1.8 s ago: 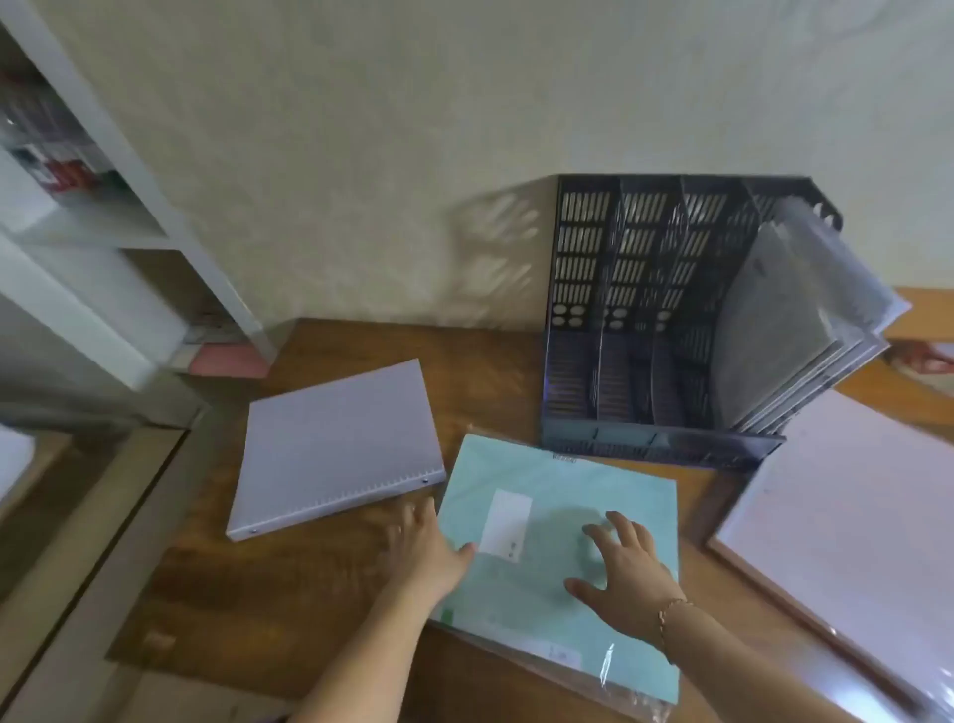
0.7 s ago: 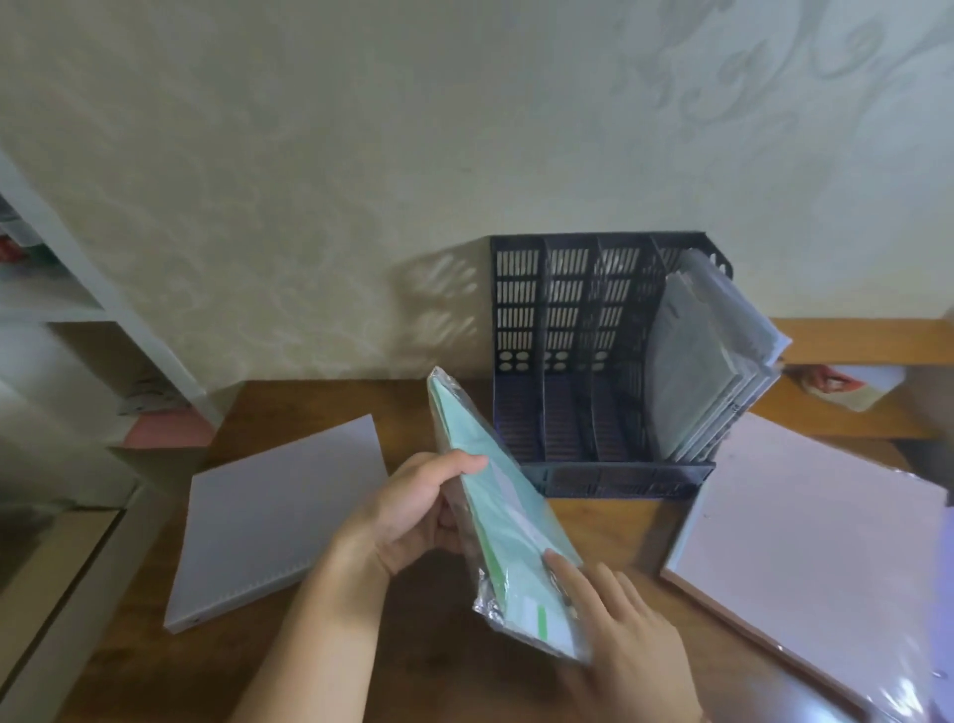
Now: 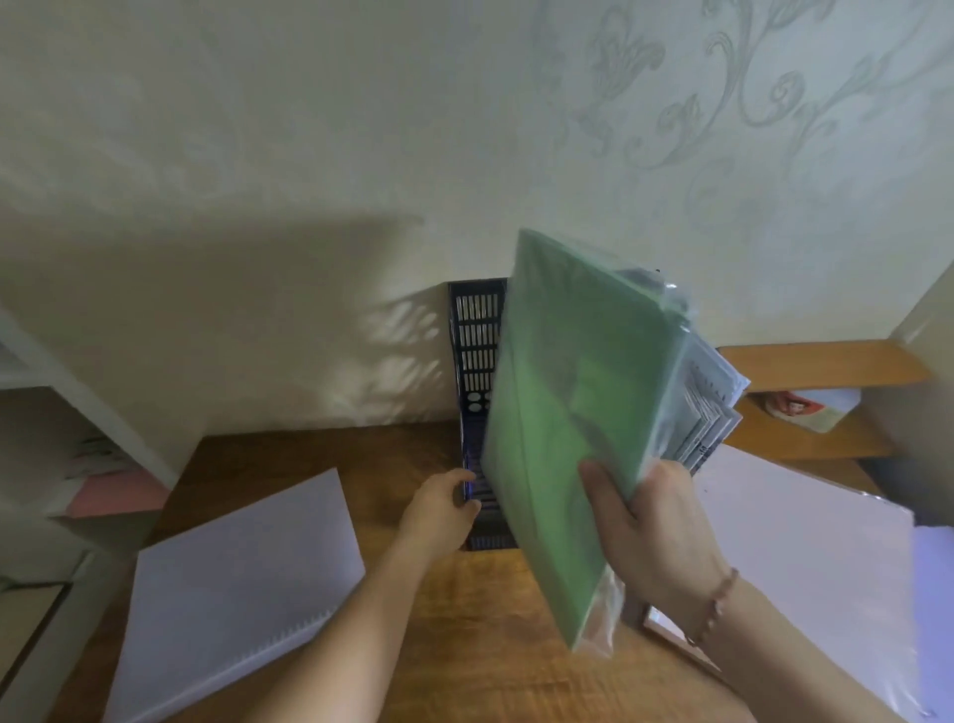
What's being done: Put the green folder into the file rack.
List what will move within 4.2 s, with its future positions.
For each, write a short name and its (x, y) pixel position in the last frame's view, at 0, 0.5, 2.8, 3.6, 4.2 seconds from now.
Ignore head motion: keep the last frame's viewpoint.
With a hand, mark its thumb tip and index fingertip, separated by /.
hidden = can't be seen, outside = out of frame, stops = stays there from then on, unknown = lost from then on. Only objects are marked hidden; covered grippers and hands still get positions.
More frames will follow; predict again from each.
green folder in plastic wrap: (574, 417) (510, 358) hidden hidden hidden
left hand: (476, 497)/(474, 475) (466, 517)/(476, 523) unknown
right hand: (592, 463)/(600, 497) (505, 400)/(510, 400) unknown

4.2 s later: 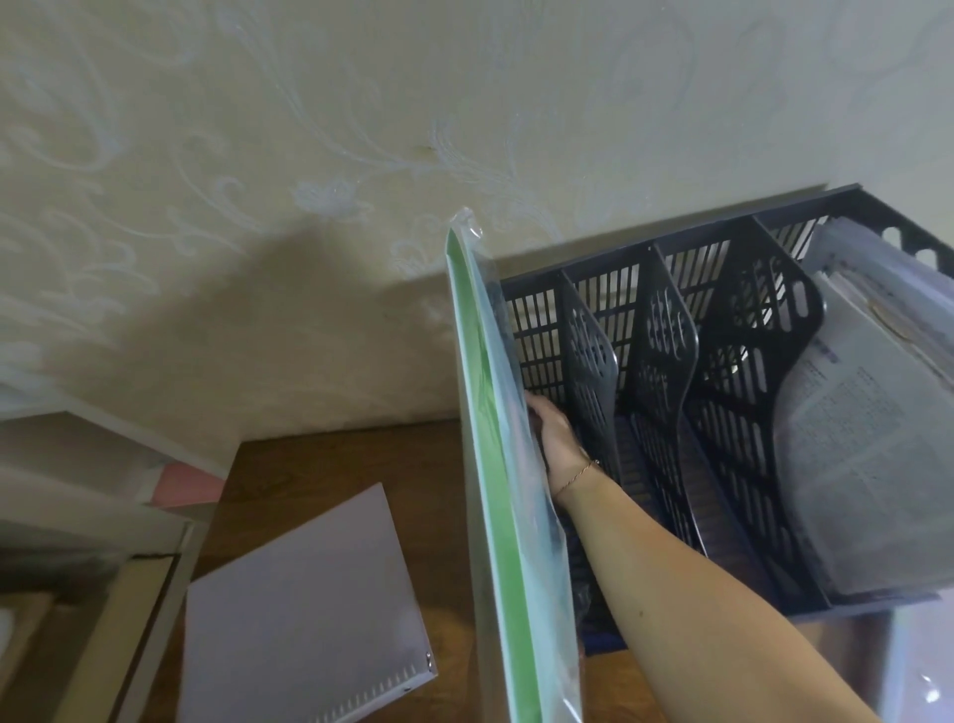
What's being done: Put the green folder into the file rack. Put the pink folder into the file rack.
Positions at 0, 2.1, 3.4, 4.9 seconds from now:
green folder in plastic wrap: hidden (564, 480) (524, 424) (542, 433)
pink folder: (924, 663) (924, 663) (924, 663) outside

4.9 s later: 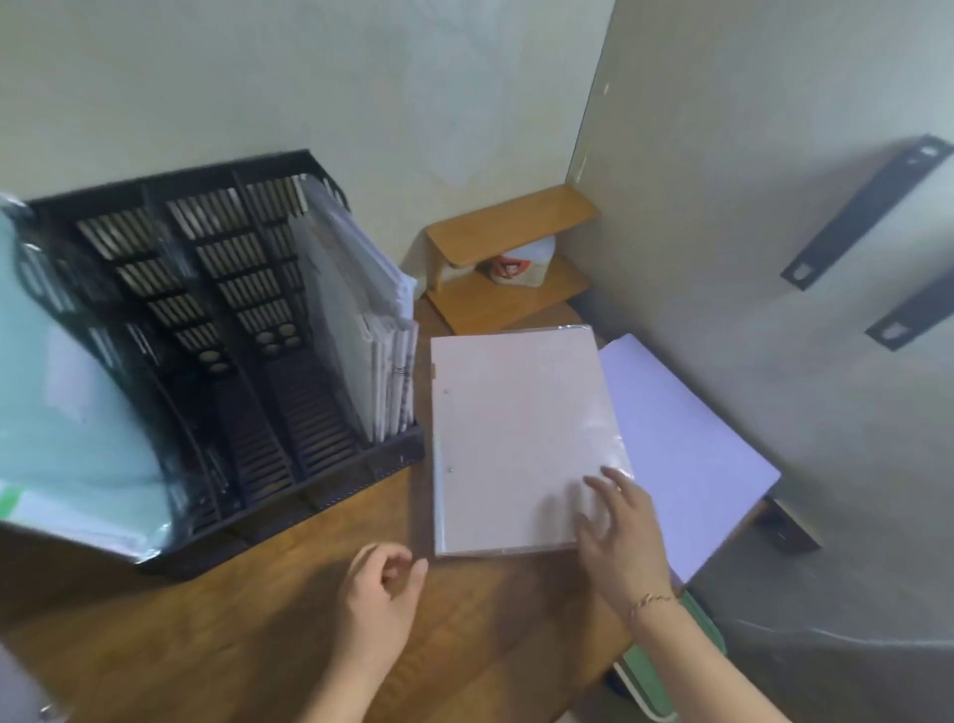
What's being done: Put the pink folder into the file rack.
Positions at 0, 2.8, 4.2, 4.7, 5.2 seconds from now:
green folder in plastic wrap: (75, 402) (33, 407) outside outside outside
pink folder: (522, 440) (208, 481) (37, 366) (55, 357) (65, 349)
left hand: (420, 564)/(411, 565) (17, 472)/(11, 383) outside (9, 504)/outside (17, 483)/outside
right hand: (580, 515)/(585, 482) (58, 650)/(186, 441) (191, 537)/(207, 508) (211, 520)/(215, 515) (223, 518)/(220, 512)

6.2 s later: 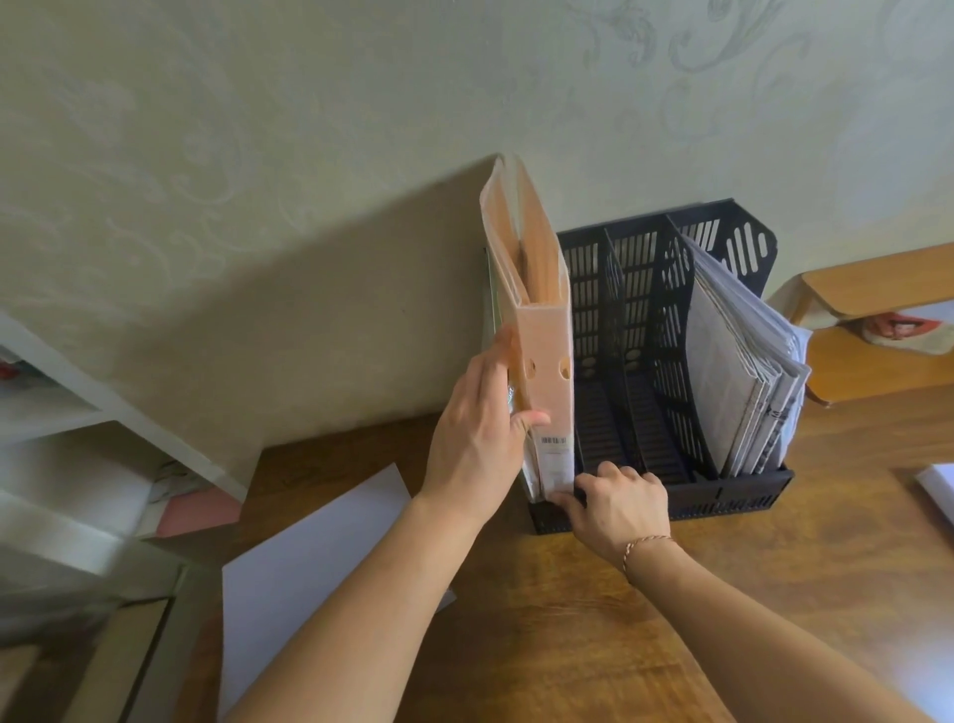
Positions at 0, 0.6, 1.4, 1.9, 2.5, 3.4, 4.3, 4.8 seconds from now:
green folder in plastic wrap: (493, 321) (501, 355) (465, 374) (475, 288) (478, 280) (482, 267) (491, 329) (491, 329)
pink folder: (538, 335) (550, 345) (510, 386) (513, 374) (506, 362) (517, 363) (512, 408) (561, 422)
black plastic file rack: (638, 365) (638, 365) (638, 365) (638, 365) (638, 365) (629, 384) (635, 382) (659, 374)
left hand: (546, 415)/(507, 334) (543, 444)/(487, 332) (549, 450)/(453, 339) (538, 412)/(512, 367) (525, 400)/(495, 345) (539, 408)/(512, 349) (564, 499)/(520, 493) (577, 511)/(543, 469)
right hand: (553, 491)/(579, 493) (602, 271)/(592, 234) (456, 292)/(464, 265) (499, 263)/(475, 235) (495, 262)/(505, 250) (515, 275)/(526, 265) (456, 297)/(498, 242) (460, 330)/(496, 272)

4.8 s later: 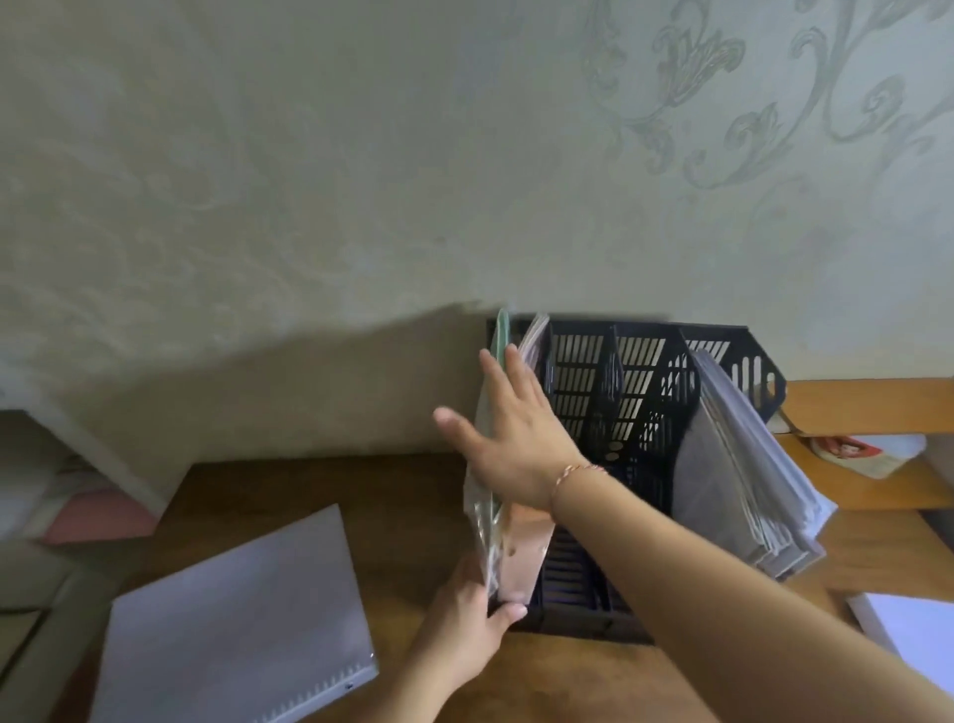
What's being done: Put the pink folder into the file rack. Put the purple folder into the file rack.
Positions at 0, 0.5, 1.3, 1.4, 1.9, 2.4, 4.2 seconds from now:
green folder in plastic wrap: (486, 447) (535, 505) (525, 477) (524, 474) (508, 461) (508, 461) hidden
pink folder: (525, 507) (585, 501) (573, 491) (572, 490) (559, 484) (559, 484) hidden
purple ring binder folder: (912, 634) (912, 634) (912, 634) (912, 634) (912, 634) outside hidden
black plastic file rack: (626, 462) (647, 465) (644, 469) (643, 469) (632, 468) stops
left hand: (524, 598)/(495, 543) (568, 665)/(540, 580) (550, 629)/(527, 572) (546, 625)/(530, 578) (536, 651)/(492, 620) outside unknown
right hand: (438, 402)/(484, 341) (537, 662)/(563, 587) (557, 629)/(563, 561) (556, 624)/(552, 577) (612, 687)/(610, 612) outside unknown

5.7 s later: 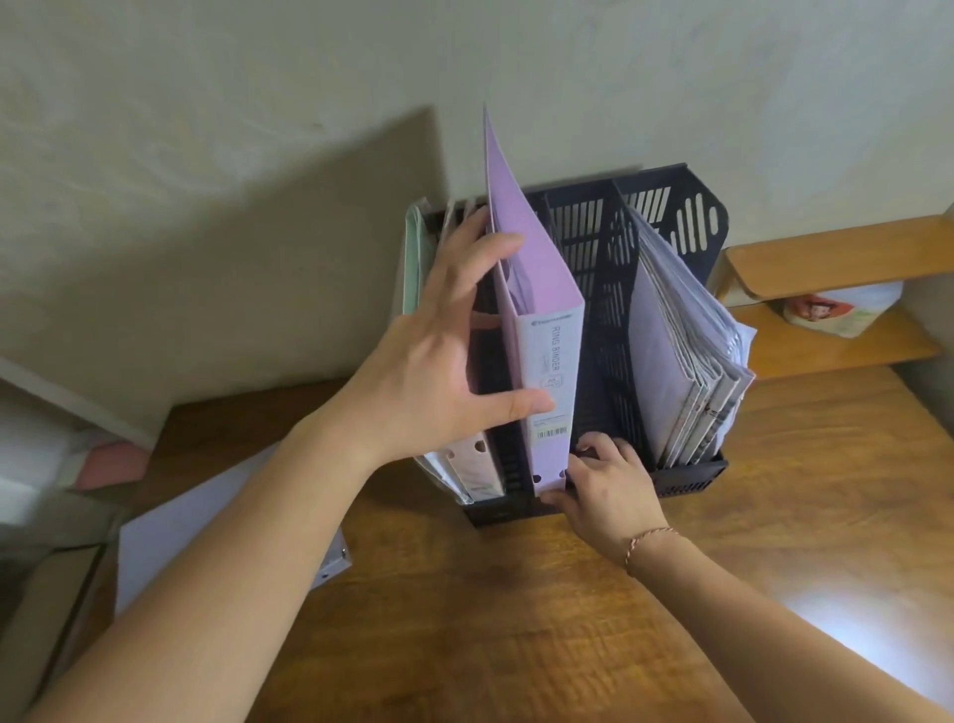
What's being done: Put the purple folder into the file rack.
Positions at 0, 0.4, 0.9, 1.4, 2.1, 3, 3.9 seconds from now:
black plastic file rack: (596, 343) (594, 343) (592, 335) (597, 336) (606, 338) (612, 323) (610, 340)
left hand: (546, 403)/(520, 238) (545, 397)/(521, 242) (538, 384)/(512, 238) (533, 377)/(502, 262) (539, 383)/(529, 278) (558, 375)/(487, 282) (555, 385)/(497, 302)
right hand: (548, 495)/(563, 476) (536, 483)/(564, 489) (530, 472)/(553, 477) (531, 468)/(552, 481) (517, 480)/(556, 468) (521, 216)/(498, 178) (517, 254)/(531, 219)

